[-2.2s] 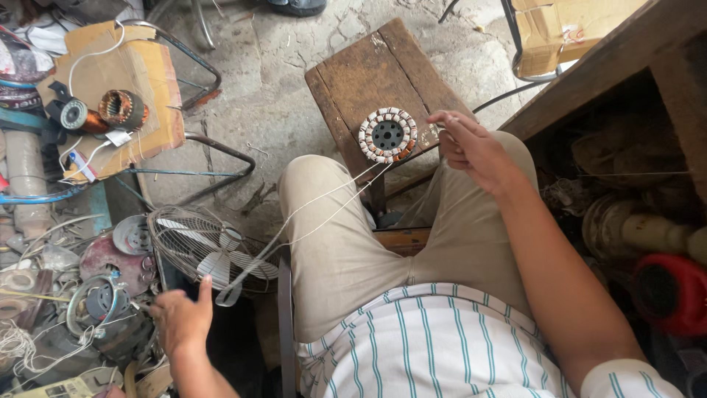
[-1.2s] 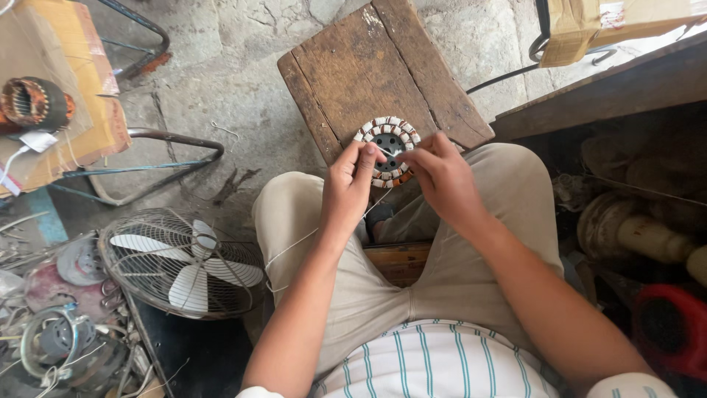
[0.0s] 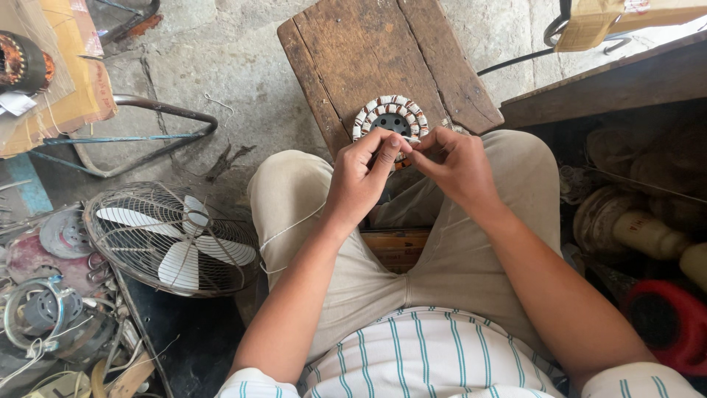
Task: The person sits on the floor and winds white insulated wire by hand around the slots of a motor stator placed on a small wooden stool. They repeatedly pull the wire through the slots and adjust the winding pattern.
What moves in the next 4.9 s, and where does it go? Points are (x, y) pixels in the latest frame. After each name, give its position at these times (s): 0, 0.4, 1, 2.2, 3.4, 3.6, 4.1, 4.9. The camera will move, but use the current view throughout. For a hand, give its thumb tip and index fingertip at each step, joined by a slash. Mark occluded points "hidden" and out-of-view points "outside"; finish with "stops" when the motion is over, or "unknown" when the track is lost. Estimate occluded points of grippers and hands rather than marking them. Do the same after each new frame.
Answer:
white insulated wire: (300, 221) (300, 222) (301, 221) (302, 213) (356, 221) (357, 207) (414, 281) (413, 242)
left hand: (398, 138)/(404, 151) (399, 138)/(404, 151) (397, 133)/(409, 139) (404, 138)/(407, 138) (416, 242)/(393, 218) (434, 287)/(410, 259) (413, 237)/(396, 231) (413, 224)/(408, 217)
right hand: (411, 153)/(421, 154) (407, 153)/(420, 154) (404, 161)/(411, 151) (405, 181)/(415, 181) (430, 255)/(438, 271) (409, 186)/(401, 198) outside (414, 194)/(419, 202)

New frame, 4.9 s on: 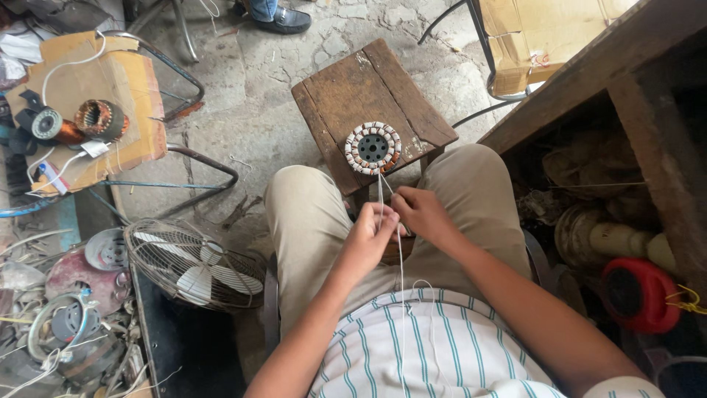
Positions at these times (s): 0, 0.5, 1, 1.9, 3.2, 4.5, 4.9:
white insulated wire: (399, 238) (393, 245) (397, 252) (399, 254) (403, 255) (284, 242) (327, 241)
left hand: (396, 215)/(392, 214) (377, 176)/(387, 173) (378, 175)/(385, 170) (378, 175)/(384, 168) (383, 176)/(380, 171) (199, 323)/(194, 292) (241, 247)/(197, 248)
right hand: (396, 198)/(401, 208) (406, 307)/(418, 307) outside/(450, 391) outside outside (429, 128)/(413, 130) (408, 140)/(397, 147)

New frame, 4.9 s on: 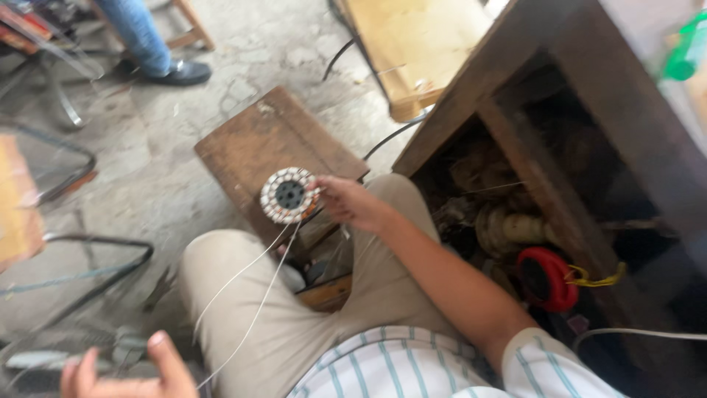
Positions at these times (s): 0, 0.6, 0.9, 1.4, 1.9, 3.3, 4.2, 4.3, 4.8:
white insulated wire: (260, 304) (276, 263) (276, 260) (273, 272) (265, 278) (264, 288) (229, 291) (308, 256) (324, 298)
left hand: (160, 339)/(104, 359) (284, 207)/(294, 217) (230, 195)/(246, 195) (205, 203)/(210, 188) (209, 205)/(218, 188) (218, 203)/(231, 187) (294, 212)/(303, 205) (296, 212)/(304, 207) (320, 241)/(307, 234)
right hand: (323, 180)/(313, 190) (302, 204)/(305, 220) (302, 196)/(297, 203) (318, 202)/(313, 198) (308, 210)/(308, 204) (311, 224)/(312, 217) (332, 276)/(342, 279) (334, 304)/(343, 302) outside

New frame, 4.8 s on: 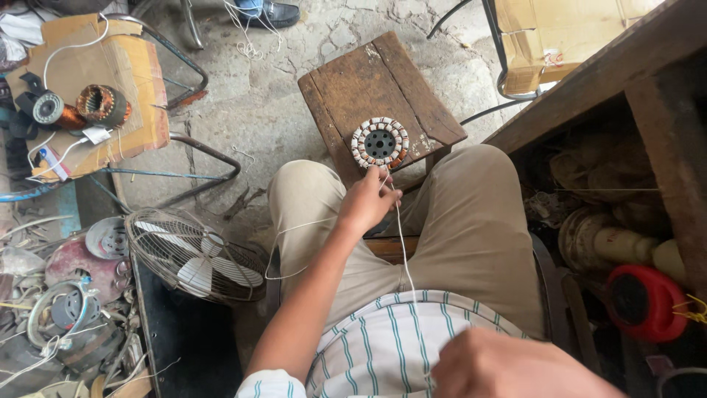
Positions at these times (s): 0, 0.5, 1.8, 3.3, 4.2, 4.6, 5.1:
white insulated wire: (402, 243) (401, 224) (396, 239) (390, 247) stops
left hand: (400, 192)/(388, 182) (420, 262)/(401, 240) (387, 188)/(384, 190) (375, 171)/(373, 165) (381, 170)/(377, 173) (382, 170)/(379, 173) (382, 170)/(378, 167)
right hand: outside/(484, 395) (392, 181)/(392, 200) (398, 185)/(398, 198) (408, 325)/(418, 320) (410, 285)/(418, 282) (414, 320)/(427, 313) (417, 328)/(433, 320)

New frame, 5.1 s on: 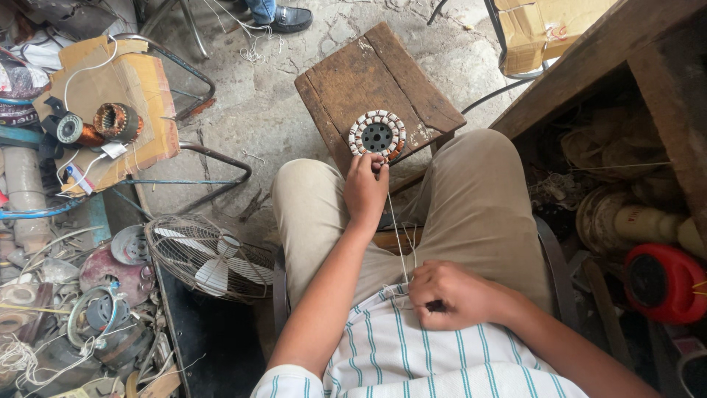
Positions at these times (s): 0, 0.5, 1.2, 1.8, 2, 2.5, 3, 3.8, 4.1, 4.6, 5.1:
white insulated wire: (399, 241) (400, 240) (400, 237) (406, 233) (415, 232) (397, 214) (374, 214) (349, 247) (356, 232) (321, 197) (302, 170)
left hand: (386, 164)/(381, 162) (387, 162)/(384, 158) (383, 161)/(382, 159) (385, 156)/(382, 156) (400, 170)/(397, 176) (390, 276)/(389, 278) (348, 311)/(345, 318) (265, 218)/(262, 210) (392, 130)/(398, 144) (268, 127)/(273, 107) (245, 127)/(255, 107)
right hand: (420, 316)/(437, 308) (423, 322)/(440, 314) (427, 319)/(431, 311) (436, 326)/(447, 318) (448, 301)/(466, 300) (456, 96)/(443, 101) (442, 89)/(425, 85) (408, 122)/(387, 128) (407, 120)/(387, 130) (425, 114)/(423, 130) (422, 120)/(415, 119)

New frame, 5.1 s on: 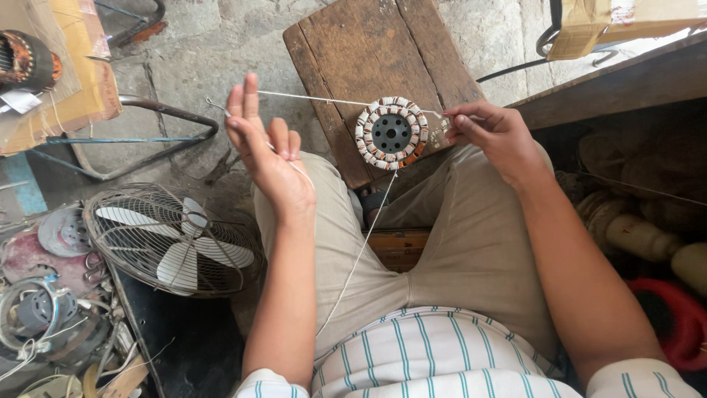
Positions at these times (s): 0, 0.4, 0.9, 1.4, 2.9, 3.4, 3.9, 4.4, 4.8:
white insulated wire: (304, 177) (296, 175) (361, 249) (362, 257) (357, 259) stops
left hand: (228, 121)/(241, 85) (222, 127)/(246, 98) (328, 131)/(285, 102) (399, 157)/(395, 158) (397, 154)/(404, 147) (397, 153)/(404, 147) (397, 156)/(406, 147) (398, 157)/(413, 139) (396, 144)/(405, 129)
right hand: (459, 119)/(449, 114) (440, 133)/(442, 126) (427, 143)/(425, 136) (417, 157)/(415, 150) (412, 155)/(420, 149) (407, 159)/(413, 154) (415, 170)/(417, 163) (407, 155)/(416, 148) (406, 156)/(409, 150)

